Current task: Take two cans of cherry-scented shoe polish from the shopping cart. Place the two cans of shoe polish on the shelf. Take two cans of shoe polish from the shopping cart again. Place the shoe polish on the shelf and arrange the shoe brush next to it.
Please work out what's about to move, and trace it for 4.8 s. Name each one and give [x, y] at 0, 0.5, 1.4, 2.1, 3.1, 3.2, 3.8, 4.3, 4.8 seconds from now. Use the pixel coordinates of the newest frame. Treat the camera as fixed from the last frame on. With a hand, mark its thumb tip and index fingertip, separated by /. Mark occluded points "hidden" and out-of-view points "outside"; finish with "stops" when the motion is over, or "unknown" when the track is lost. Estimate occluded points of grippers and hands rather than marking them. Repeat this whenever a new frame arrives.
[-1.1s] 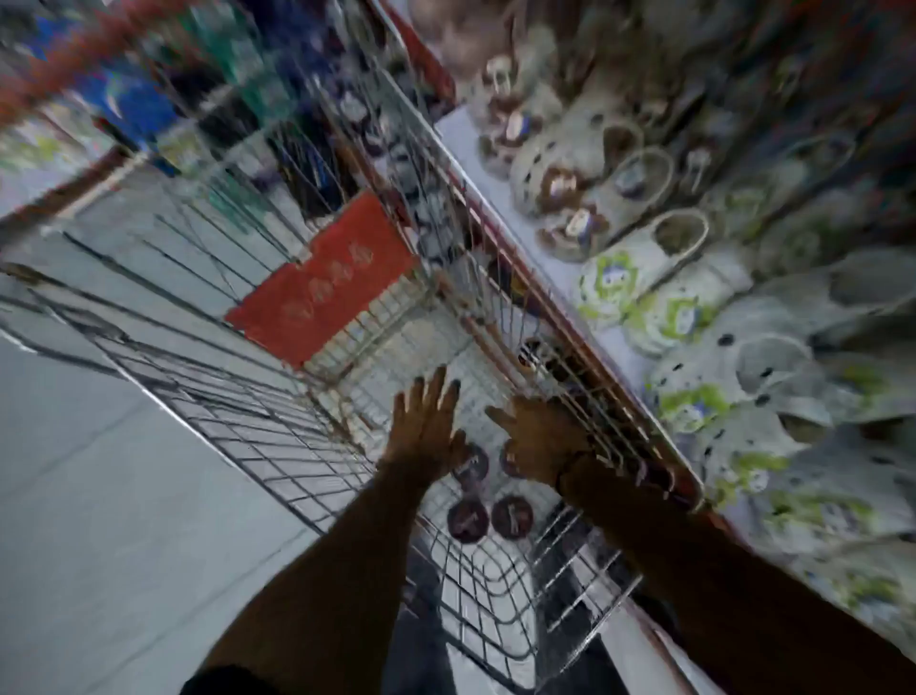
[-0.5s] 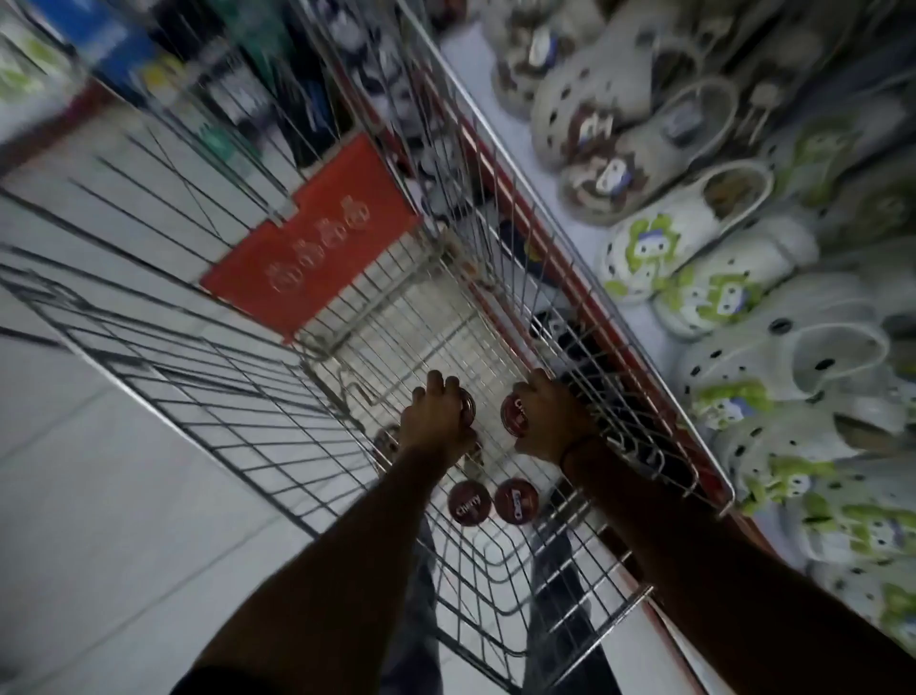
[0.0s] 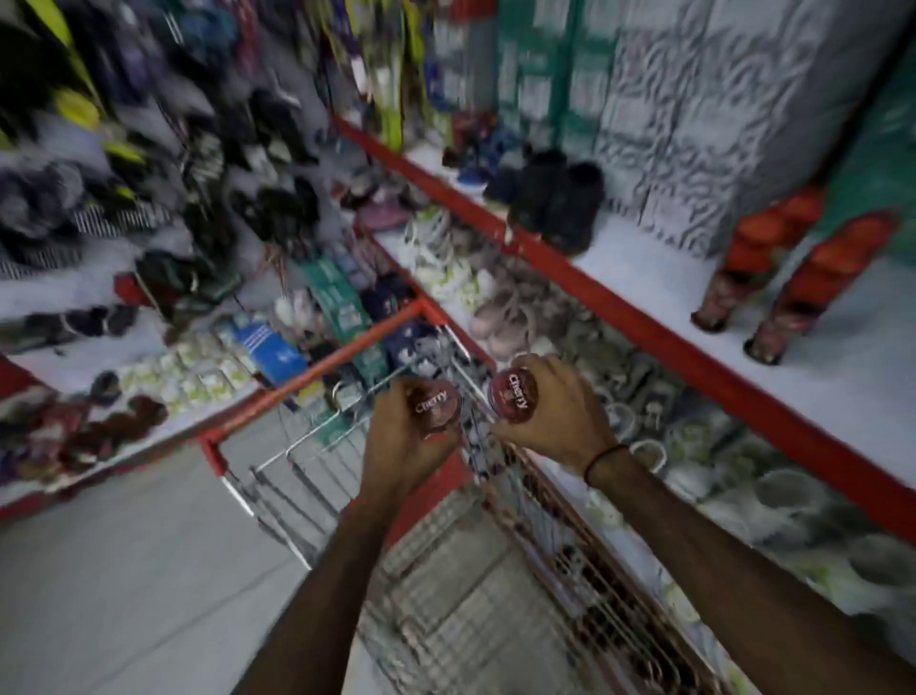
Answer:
round red Cherry shoe polish tin: [434, 404] [854, 372] outside outside outside outside outside outside outside
round red Cherry shoe polish tin: [512, 394] outside outside outside outside outside outside outside outside
round red Cherry shoe polish tin: outside outside outside outside [510, 653] [503, 607] [660, 347] outside outside
round red Cherry shoe polish tin: outside outside outside outside [548, 652] [546, 609] [770, 361] outside outside
left hand: [459, 426]/[443, 382] [851, 420]/[871, 362] outside [563, 509]/[567, 496] [525, 681]/[505, 622] [512, 631]/[495, 578] [671, 386]/[675, 326] [912, 462]/outside [915, 374]/outside
right hand: [499, 420]/[520, 371] outside outside [613, 513]/[616, 502] [544, 683]/[554, 619] [535, 630]/[550, 573] [723, 397]/[791, 339] outside outside

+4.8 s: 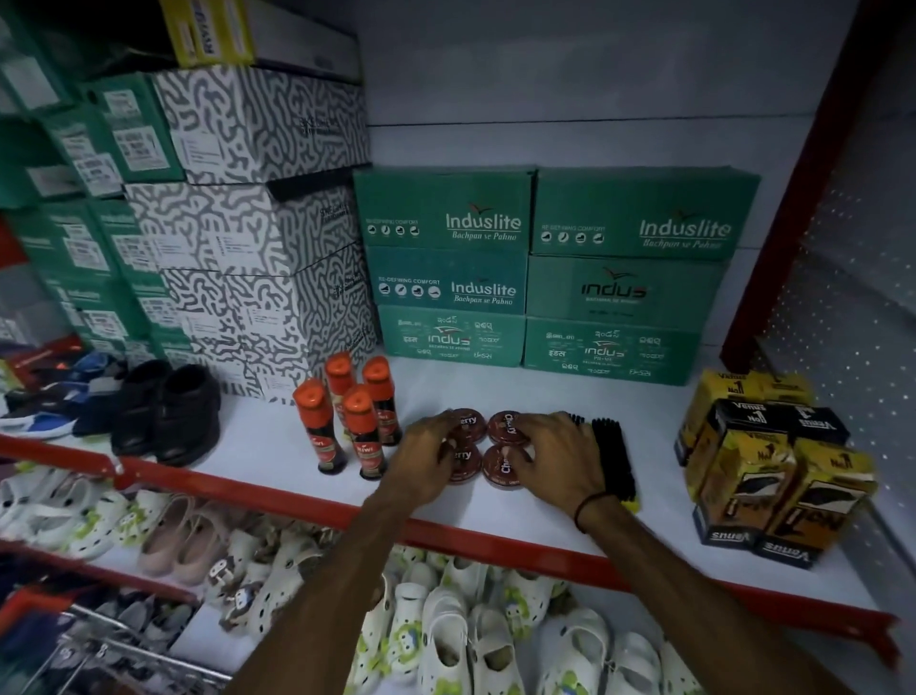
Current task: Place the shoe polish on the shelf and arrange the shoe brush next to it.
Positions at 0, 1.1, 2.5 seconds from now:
yellow shoe brush with black bristles: [575, 433] [575, 433] [568, 455]
left hand: [442, 448]/[460, 419] [447, 452]/[471, 423] [574, 505]/[569, 435]
right hand: [508, 451]/[509, 424] [505, 451]/[501, 429] [602, 454]/[611, 425]

